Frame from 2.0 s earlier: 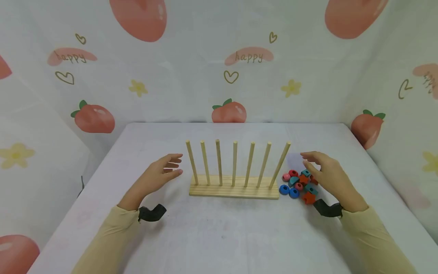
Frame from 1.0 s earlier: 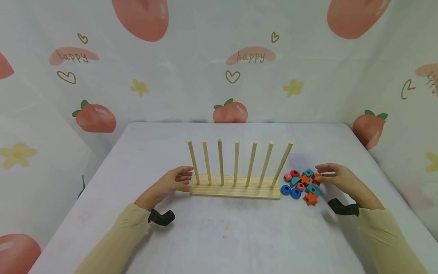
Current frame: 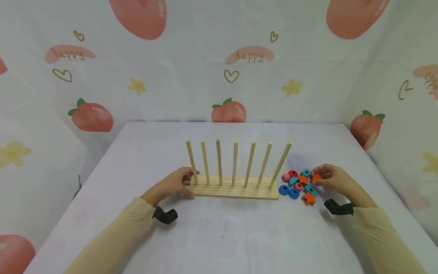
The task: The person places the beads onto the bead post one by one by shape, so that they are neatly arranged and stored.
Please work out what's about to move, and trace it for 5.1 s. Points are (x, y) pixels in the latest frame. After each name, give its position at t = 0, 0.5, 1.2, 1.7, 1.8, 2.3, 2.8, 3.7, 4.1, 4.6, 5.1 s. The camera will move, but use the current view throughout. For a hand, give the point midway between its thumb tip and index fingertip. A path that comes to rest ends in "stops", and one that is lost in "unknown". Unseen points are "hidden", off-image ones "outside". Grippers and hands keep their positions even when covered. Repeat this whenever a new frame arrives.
orange star bead: (316, 179) (316, 178) (317, 168) (311, 152) (311, 150) (305, 142) (296, 135) (264, 132) (247, 133) (230, 126) (218, 133)
right hand: (311, 179) (311, 180) (312, 168) (308, 154) (309, 151) (303, 143) (295, 135) (260, 133) (241, 133) (225, 128) (213, 135)

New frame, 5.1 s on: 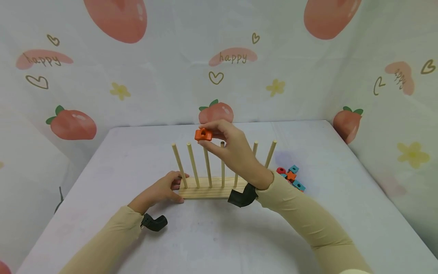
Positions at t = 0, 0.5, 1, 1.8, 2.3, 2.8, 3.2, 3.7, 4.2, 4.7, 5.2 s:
orange star bead: (203, 135) (202, 138) (203, 138) (209, 169) (210, 179) (210, 183) stops
right hand: (199, 137) (195, 139) (199, 139) (203, 170) (206, 181) (207, 183) (208, 183) (208, 184) (208, 183) (220, 187) (255, 179)

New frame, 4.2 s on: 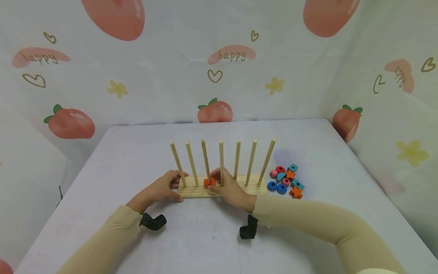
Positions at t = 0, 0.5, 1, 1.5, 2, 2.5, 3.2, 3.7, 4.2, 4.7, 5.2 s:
orange star bead: (296, 193) (296, 193) (296, 193) (296, 193) (296, 193) (297, 194) (294, 177) (294, 157) (291, 142) (277, 127) (259, 117)
right hand: (207, 182) (219, 186) (254, 179) (306, 158) (297, 185) (293, 199) (293, 182) (290, 159) (289, 140) (277, 122) (257, 114)

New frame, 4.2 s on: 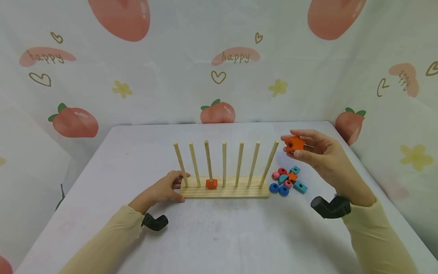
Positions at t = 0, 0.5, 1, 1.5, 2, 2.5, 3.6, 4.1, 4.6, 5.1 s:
orange star bead: (294, 144) (281, 129) (263, 119) (224, 130) (207, 136) (207, 137) (209, 166) (210, 176) stops
right hand: (292, 142) (281, 124) (260, 115) (222, 131) (205, 138) (204, 137) (206, 167) (207, 178) (208, 181) (208, 181)

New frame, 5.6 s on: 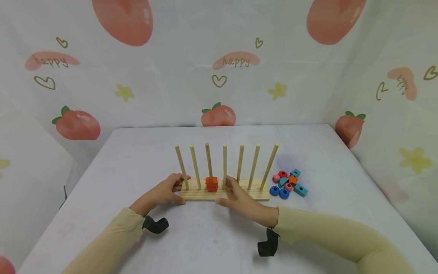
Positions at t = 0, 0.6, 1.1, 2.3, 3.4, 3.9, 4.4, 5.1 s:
orange star bead: (293, 180) (293, 180) (293, 180) (293, 179) (291, 148) (280, 136) (250, 132) (213, 132)
right hand: (218, 188) (254, 190) (296, 163) (292, 182) (287, 148) (277, 135) (248, 131) (209, 133)

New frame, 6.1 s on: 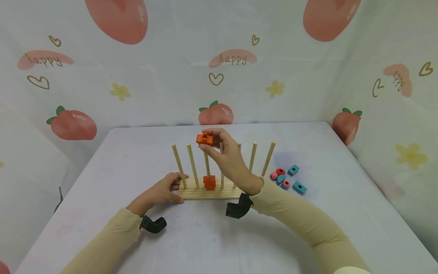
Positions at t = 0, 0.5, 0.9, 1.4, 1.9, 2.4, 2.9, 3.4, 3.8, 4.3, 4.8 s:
orange star bead: (205, 139) (204, 146) (205, 158) (208, 172) stops
right hand: (199, 140) (200, 147) (202, 159) (204, 173) (204, 176) (204, 175) (205, 175) (221, 189) (243, 196) (274, 182) (282, 176)

